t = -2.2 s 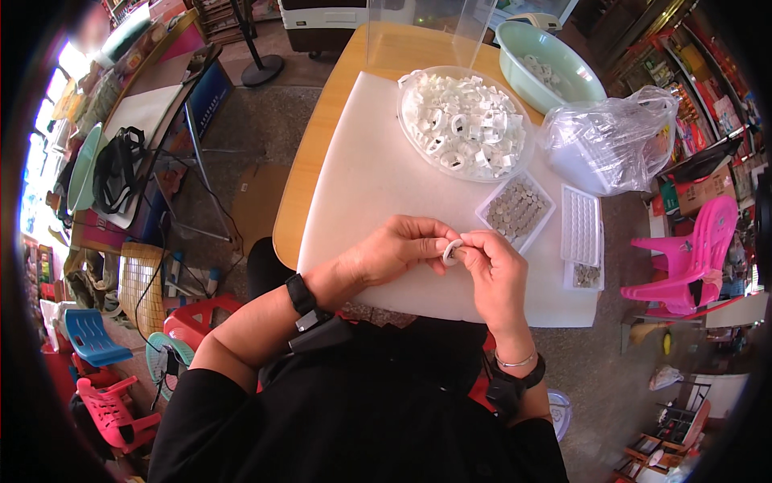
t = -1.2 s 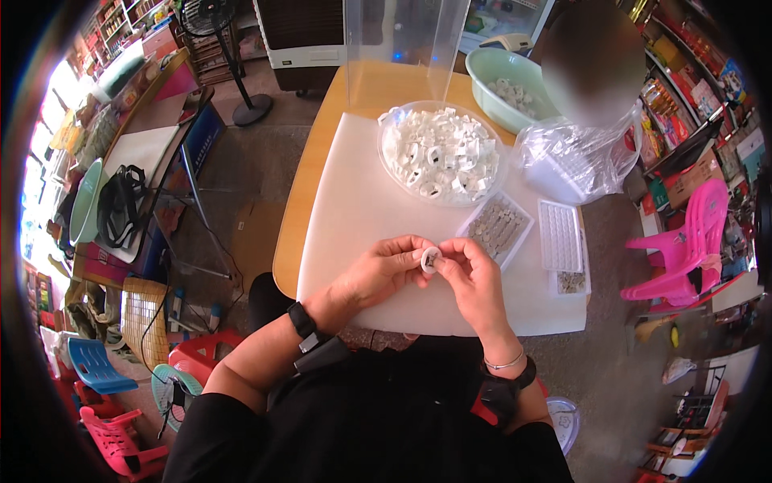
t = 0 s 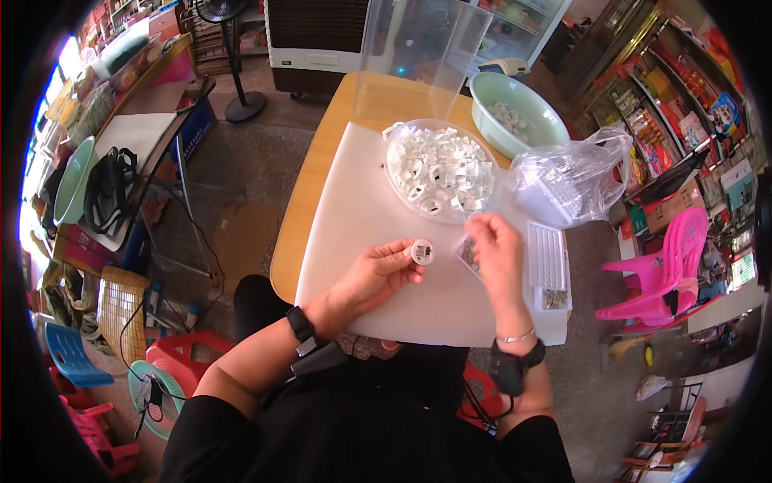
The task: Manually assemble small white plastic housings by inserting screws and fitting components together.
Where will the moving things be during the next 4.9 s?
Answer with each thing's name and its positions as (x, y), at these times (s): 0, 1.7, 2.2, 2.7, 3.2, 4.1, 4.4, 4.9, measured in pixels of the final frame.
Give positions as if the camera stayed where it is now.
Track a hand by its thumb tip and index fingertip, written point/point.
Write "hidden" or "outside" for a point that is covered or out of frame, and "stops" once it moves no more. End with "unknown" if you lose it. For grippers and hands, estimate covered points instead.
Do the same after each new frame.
round white plastic housing: (422, 251) hidden (428, 255) (426, 257) (426, 257) (430, 269) (432, 269) (422, 260)
small white plastic cover: hidden (459, 203) (444, 257) (440, 262) (448, 266) (463, 276) stops
right hand: (467, 224)/(466, 227) (464, 205)/(460, 201) (444, 260)/(442, 252) (443, 273)/(445, 261) (451, 278)/(453, 268) (466, 289)/(471, 278) stops

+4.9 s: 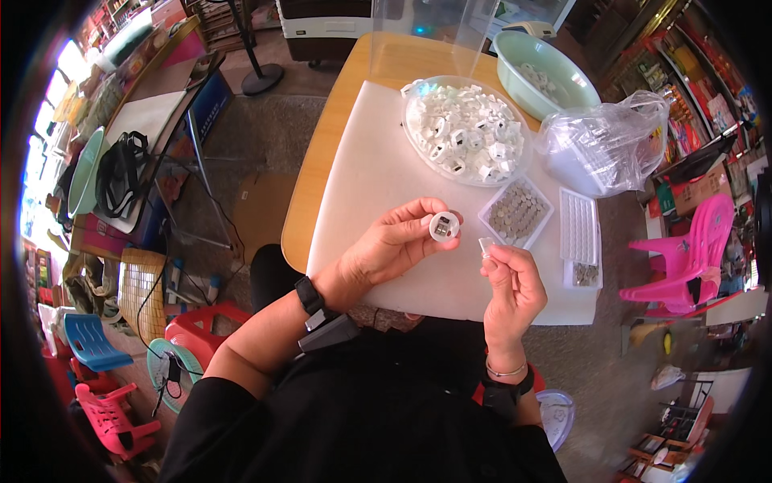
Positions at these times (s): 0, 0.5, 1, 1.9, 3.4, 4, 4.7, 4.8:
round white plastic housing: (444, 226) (442, 216) (436, 223) (453, 240) (453, 237) (452, 236) (546, 80) (542, 88)
small white plastic cover: (486, 245) (479, 246) (473, 248) (456, 241) (454, 237) (454, 236) (546, 80) hidden
left hand: (428, 218)/(446, 211) (427, 219)/(442, 203) (419, 209)/(447, 214) (436, 220)/(461, 232) (448, 240)/(456, 228) (450, 236)/(456, 232) (444, 229)/(459, 233) (448, 235)/(461, 238)
right hand: (491, 260)/(492, 250) (483, 261)/(485, 251) (480, 263)/(479, 253) (461, 253)/(460, 243) (458, 244)/(463, 236) (459, 240)/(464, 236) (551, 79)/(554, 76) (550, 82)/(552, 79)

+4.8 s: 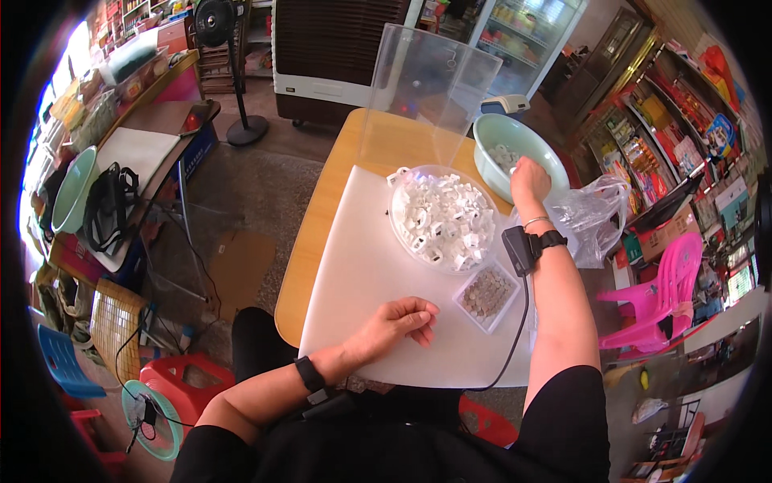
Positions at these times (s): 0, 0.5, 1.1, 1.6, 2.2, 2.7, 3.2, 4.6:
round white plastic housing: hidden (437, 230) (431, 302) (428, 307) (430, 312) (431, 318) (432, 322) (429, 314)
small silver button cell: hidden hidden hidden hidden (483, 294) (439, 316) (435, 323) (430, 315)
left hand: (425, 314)/(437, 316) (426, 312)/(437, 315) (419, 301)/(437, 294) (417, 306)/(434, 299) (416, 310)/(434, 302) (418, 315)/(435, 307) (422, 317)/(437, 313) (417, 308)/(432, 306)
right hand: (521, 164)/(523, 161) (444, 225)/(440, 219) (439, 303)/(439, 301) (497, 300)/(498, 296) (485, 299)/(485, 297) (448, 325)/(449, 316) (444, 330)/(443, 323) (482, 312)/(481, 306)

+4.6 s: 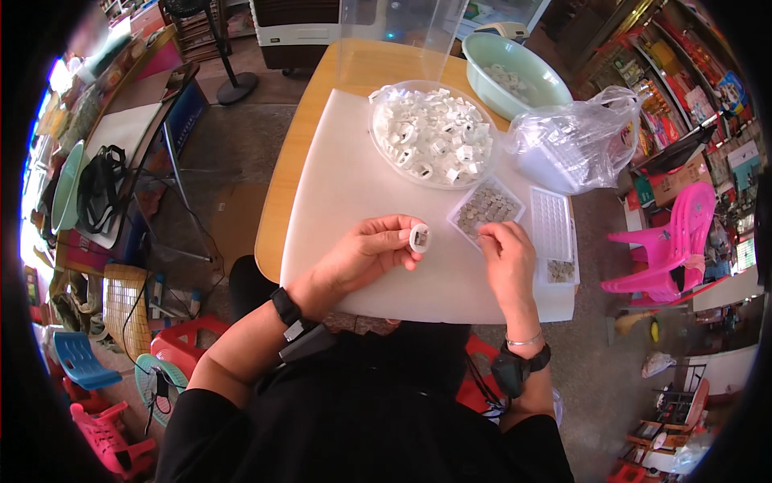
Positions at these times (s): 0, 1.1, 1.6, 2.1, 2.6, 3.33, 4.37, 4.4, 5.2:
left hand: (406, 231)/(423, 229) (415, 241)/(430, 239) (419, 242)/(431, 241) (418, 244)/(430, 241) (414, 239)/(427, 239) (411, 238)/(426, 239) (415, 237)/(426, 238) (416, 237)/(426, 238) (403, 224)/(422, 224)
right hand: (483, 237)/(481, 230) (437, 247)/(438, 243) (434, 245)/(439, 241) (432, 245)/(439, 240) (432, 242)/(432, 236) (431, 245)/(433, 233) (420, 257)/(429, 247) (420, 256)/(429, 246) (439, 231)/(443, 222)

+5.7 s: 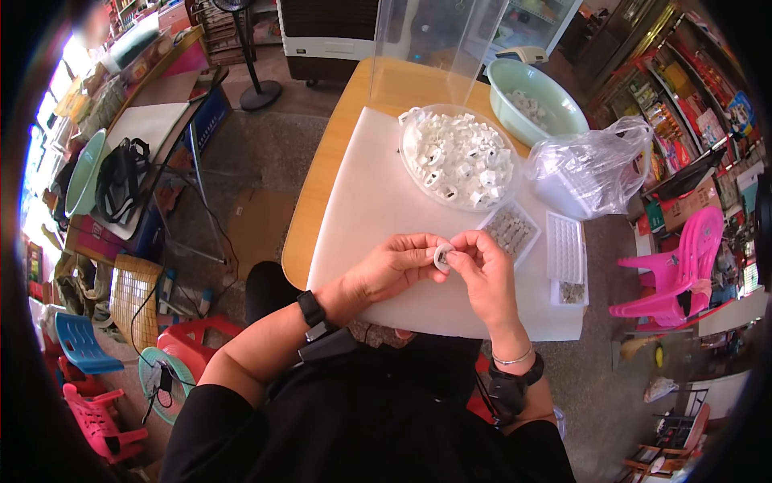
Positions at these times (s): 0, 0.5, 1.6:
round white plastic housing: (443, 256) (443, 248) (430, 231)
left hand: (433, 251)/(448, 252) (432, 240)/(446, 239) (419, 225)/(433, 223)
right hand: (450, 253)/(453, 247) (474, 184)/(469, 180) (467, 273)/(459, 266)

